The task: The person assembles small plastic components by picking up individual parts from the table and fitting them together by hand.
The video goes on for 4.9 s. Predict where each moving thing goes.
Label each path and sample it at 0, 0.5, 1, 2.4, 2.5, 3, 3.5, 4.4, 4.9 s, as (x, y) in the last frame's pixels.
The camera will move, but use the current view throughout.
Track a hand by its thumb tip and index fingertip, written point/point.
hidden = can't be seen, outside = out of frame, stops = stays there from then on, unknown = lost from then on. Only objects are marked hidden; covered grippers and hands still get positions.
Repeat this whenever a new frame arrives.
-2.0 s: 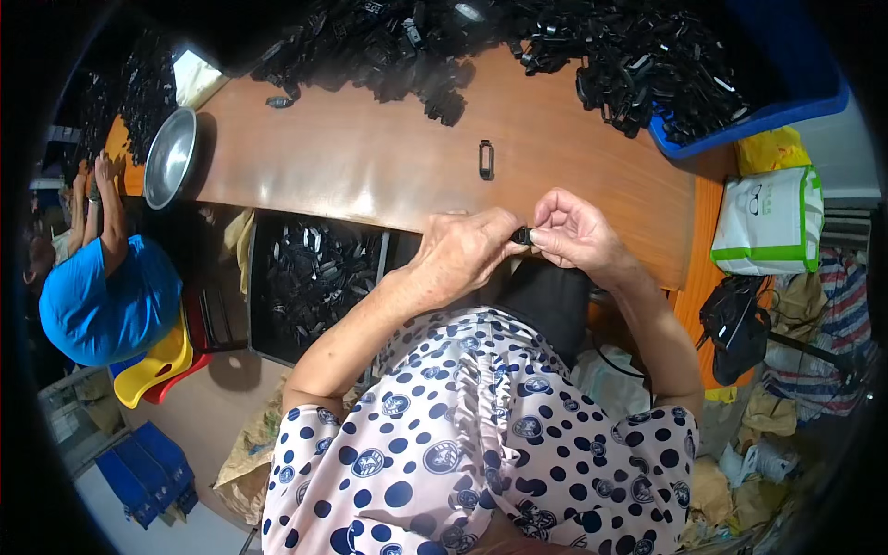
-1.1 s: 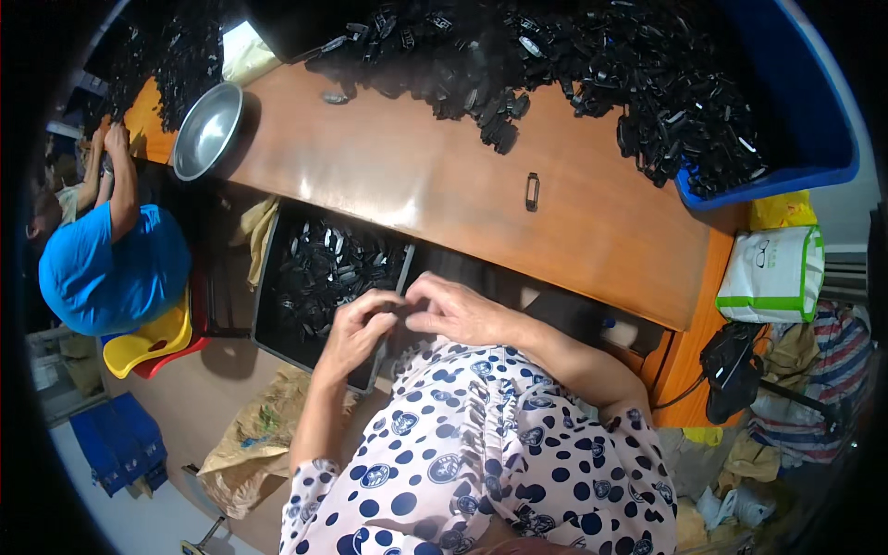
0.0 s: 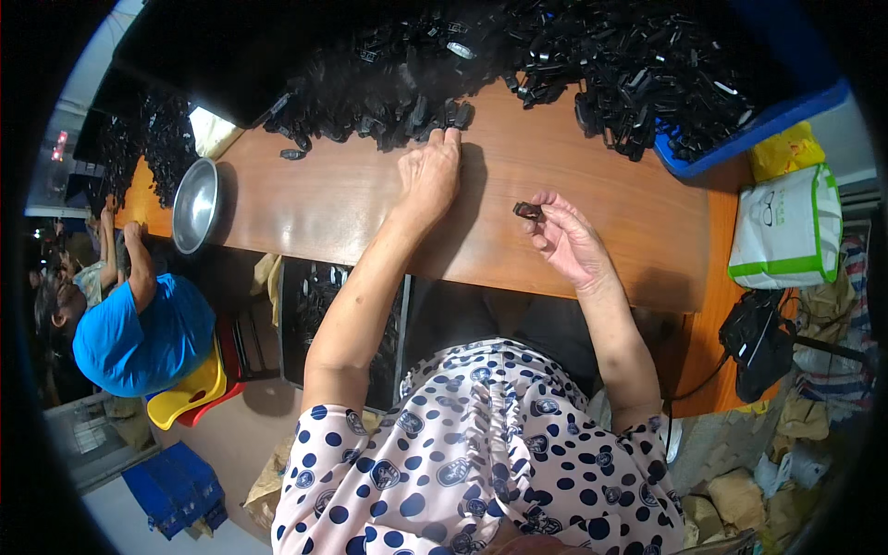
black plastic slotted frame: (527, 211) (539, 237) (540, 253) hidden hidden hidden hidden hidden hidden
black plastic clip body: hidden (492, 201) (521, 247) hidden hidden hidden (474, 240) hidden hidden
black plastic clip body: hidden (465, 147) (465, 147) (465, 147) (465, 147) (479, 168) (513, 218) (527, 265) (520, 269)
black plastic slotted frame: hidden hidden hidden hidden hidden (562, 141) (549, 209) (541, 265) hidden
left hand: (444, 158)/(450, 142) (495, 219)/(491, 190) (520, 259)/(523, 237) (453, 174)/(462, 177) (457, 159)/(453, 159) (473, 181)/(471, 159) (513, 233)/(517, 207) (526, 273)/(522, 253) (517, 278)/(513, 261)
right hand: (546, 205)/(535, 198) (555, 233)/(559, 226) (555, 248)/(557, 238) (535, 151)/(530, 128) (552, 103)/(536, 80) (560, 113)/(556, 94) (557, 212)/(553, 197) (552, 264)/(553, 257) (534, 264)/(537, 264)

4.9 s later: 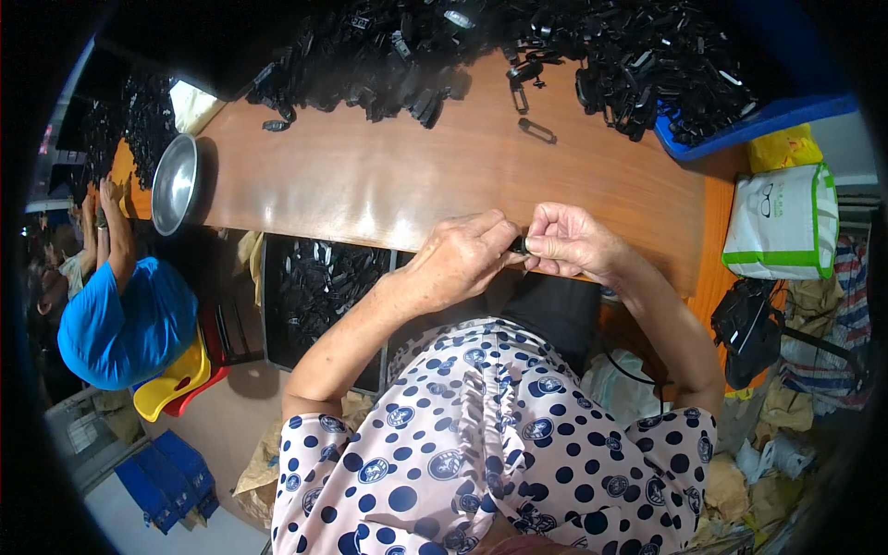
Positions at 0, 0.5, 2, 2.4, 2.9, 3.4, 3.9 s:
black plastic clip body: hidden (464, 208) hidden (435, 190) stops
black plastic clip body: (518, 246) (503, 211) hidden (476, 180) stops
black plastic slotted frame: (537, 130) (537, 130) (540, 171) (548, 208) (555, 217) (545, 225) (542, 232)
black plastic clip body: hidden hidden (502, 166) (511, 187) (528, 206) (522, 220) (522, 223)
left hand: (515, 255)/(511, 238) (494, 210)/(504, 205) (508, 181)/(503, 146) (511, 185)/(518, 164) (529, 224)/(530, 201) (522, 233)/(520, 213) (525, 235)/(524, 214)
right hand: (532, 241)/(535, 241) (512, 213)/(477, 227) (554, 166)/(559, 153) (562, 203)/(568, 195) (568, 211)/(573, 202) (552, 219)/(559, 210) (546, 222)/(546, 225)

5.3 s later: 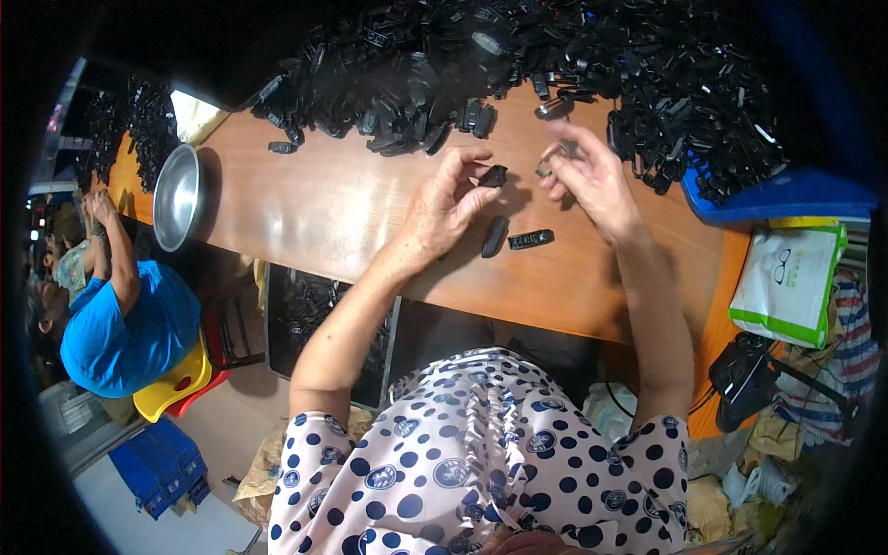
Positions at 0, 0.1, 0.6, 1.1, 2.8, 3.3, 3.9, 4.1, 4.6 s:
black plastic slotted frame: (549, 161) (560, 190) (573, 285) hidden hidden hidden hidden hidden hidden
black plastic clip body: (493, 176) (501, 190) (545, 261) (553, 306) (575, 235) stops
black plastic clip body: hidden hidden hidden hidden hidden (567, 131) (572, 142) (580, 157) (574, 154)
black plastic slotted frame: hidden hidden hidden hidden hidden (587, 135) (589, 149) (588, 163) (581, 162)
left hand: (491, 187)/(487, 161) (501, 207)/(499, 171) (536, 285)/(546, 257) (550, 333)/(557, 315) (496, 140)/(513, 131) (565, 149)/(567, 131) (577, 148)/(582, 144) (584, 171)/(587, 162) (575, 170)/(573, 153)
right hand: (547, 169)/(548, 146) (556, 194)/(554, 172) (583, 281)/(586, 269) (576, 320)/(576, 311) (566, 114)/(556, 103) (590, 128)/(584, 122) (607, 147)/(590, 137) (589, 168)/(578, 149) (578, 169)/(566, 144)

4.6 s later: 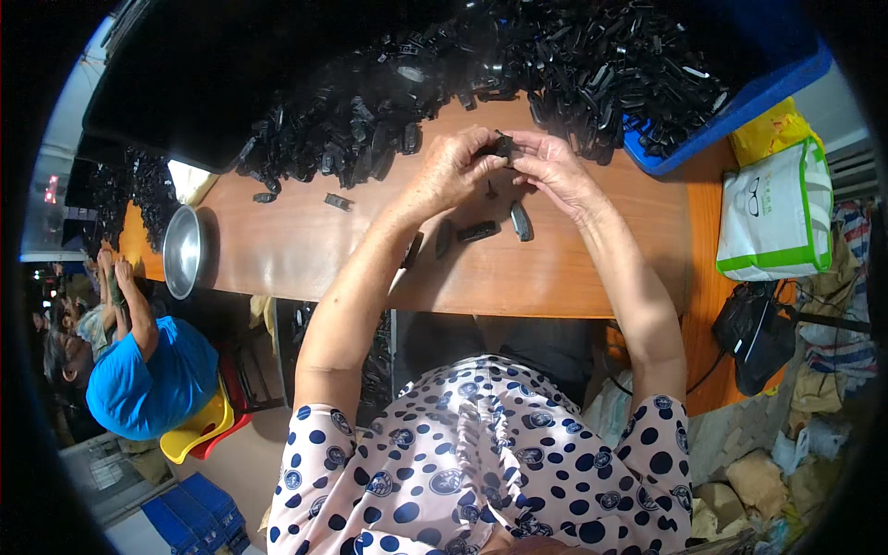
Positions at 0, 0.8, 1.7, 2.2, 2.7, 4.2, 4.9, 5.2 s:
black plastic clip body: (499, 146) (481, 169) (505, 299) (518, 316) (514, 295) hidden hidden hidden
black plastic slotted frame: (513, 153) (454, 125) (454, 125) (454, 125) (454, 125) (444, 125) (429, 242) (453, 281)
black plastic slotted frame: hidden (516, 150) (521, 303) hidden hidden hidden hidden hidden
black plastic clip body: (337, 201) (337, 201) (337, 201) (337, 201) (337, 201) (338, 203) (420, 255) (434, 273)
left hand: (503, 159)/(500, 146) (482, 186)/(484, 164) (495, 307)/(502, 287) (515, 328)/(520, 305) (513, 306)/(529, 291) (333, 213)/(329, 189) (431, 269)/(421, 248) (444, 277)/(435, 264)
right hand: (509, 158)/(497, 140) (528, 152)/(509, 146) (527, 301)/(527, 294) (530, 314)/(500, 307) (528, 303)/(496, 304) (461, 124)/(456, 102) (456, 244)/(453, 224) (477, 278)/(481, 265)

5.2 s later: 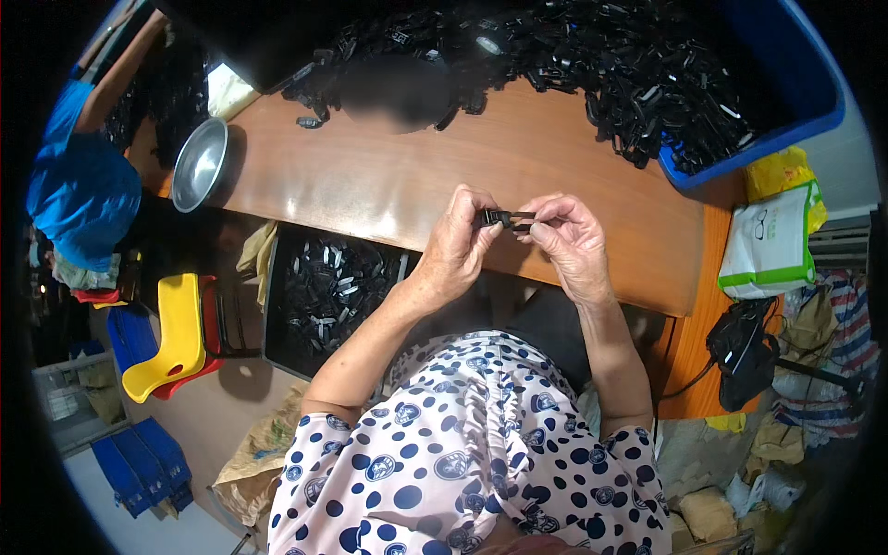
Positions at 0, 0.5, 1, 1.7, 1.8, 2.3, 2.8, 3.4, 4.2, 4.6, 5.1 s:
black plastic slotted frame: (522, 221) (556, 248) (536, 268) hidden hidden hidden hidden hidden hidden hidden hidden
black plastic clip body: (491, 218) (523, 239) (520, 265) (538, 220) (539, 210) hidden hidden hidden hidden hidden hidden
black plastic clip body: hidden hidden hidden hidden hidden (474, 99) (490, 115) (531, 194) (532, 228) (533, 227) (528, 189)
black plastic slotted frame: hidden hidden hidden hidden hidden hidden (568, 111) (556, 192) (546, 231) (548, 237) hidden
left hand: (497, 226)/(494, 210) (529, 251)/(531, 232) (515, 274)/(522, 247) (531, 225)/(540, 207) (532, 213)/(545, 199) (466, 91)/(465, 91) (485, 117)/(484, 111) (531, 208)/(532, 184) (525, 234)/(529, 215) (529, 239)/(531, 222) (526, 191)/(533, 180)
right hand: (534, 228)/(541, 217) (557, 248)/(566, 241) (536, 266)/(537, 257) (554, 224)/(510, 227) (549, 210)/(510, 213) (562, 99)/(559, 86) (571, 116)/(567, 111) (571, 192)/(570, 178) (553, 231)/(557, 230) (545, 224)/(535, 229) (539, 187)/(508, 196)

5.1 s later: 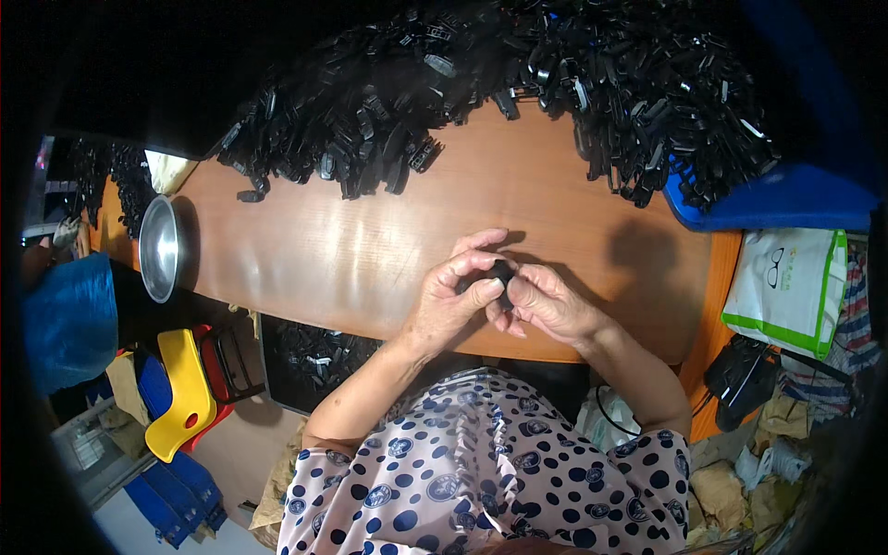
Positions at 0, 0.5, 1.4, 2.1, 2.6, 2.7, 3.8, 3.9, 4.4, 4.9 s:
black plastic clip body: (425, 154) (425, 154) (440, 203) (506, 282) (502, 291) (507, 294) (522, 312) (522, 300) (508, 265) (501, 236)
black plastic slotted frame: hidden hidden (541, 95) (531, 291) (538, 310) (534, 311) hidden hidden hidden hidden
left hand: (498, 284)/(506, 267) (456, 210)/(437, 190) (432, 208)/(439, 168) (501, 295)/(516, 269) (508, 315)/(511, 290) (510, 316)/(515, 292) (511, 332)/(516, 305) (530, 323)/(534, 292) (526, 274)/(529, 260) (498, 171)/(496, 146)
right hand: (513, 281)/(480, 280) (515, 110)/(528, 101) (543, 121)/(540, 88) (530, 307)/(525, 264) (560, 306)/(560, 288) (555, 307)/(557, 289) (531, 316)/(524, 309) (543, 298)/(517, 286) (526, 285)/(524, 275) (598, 177)/(609, 169)

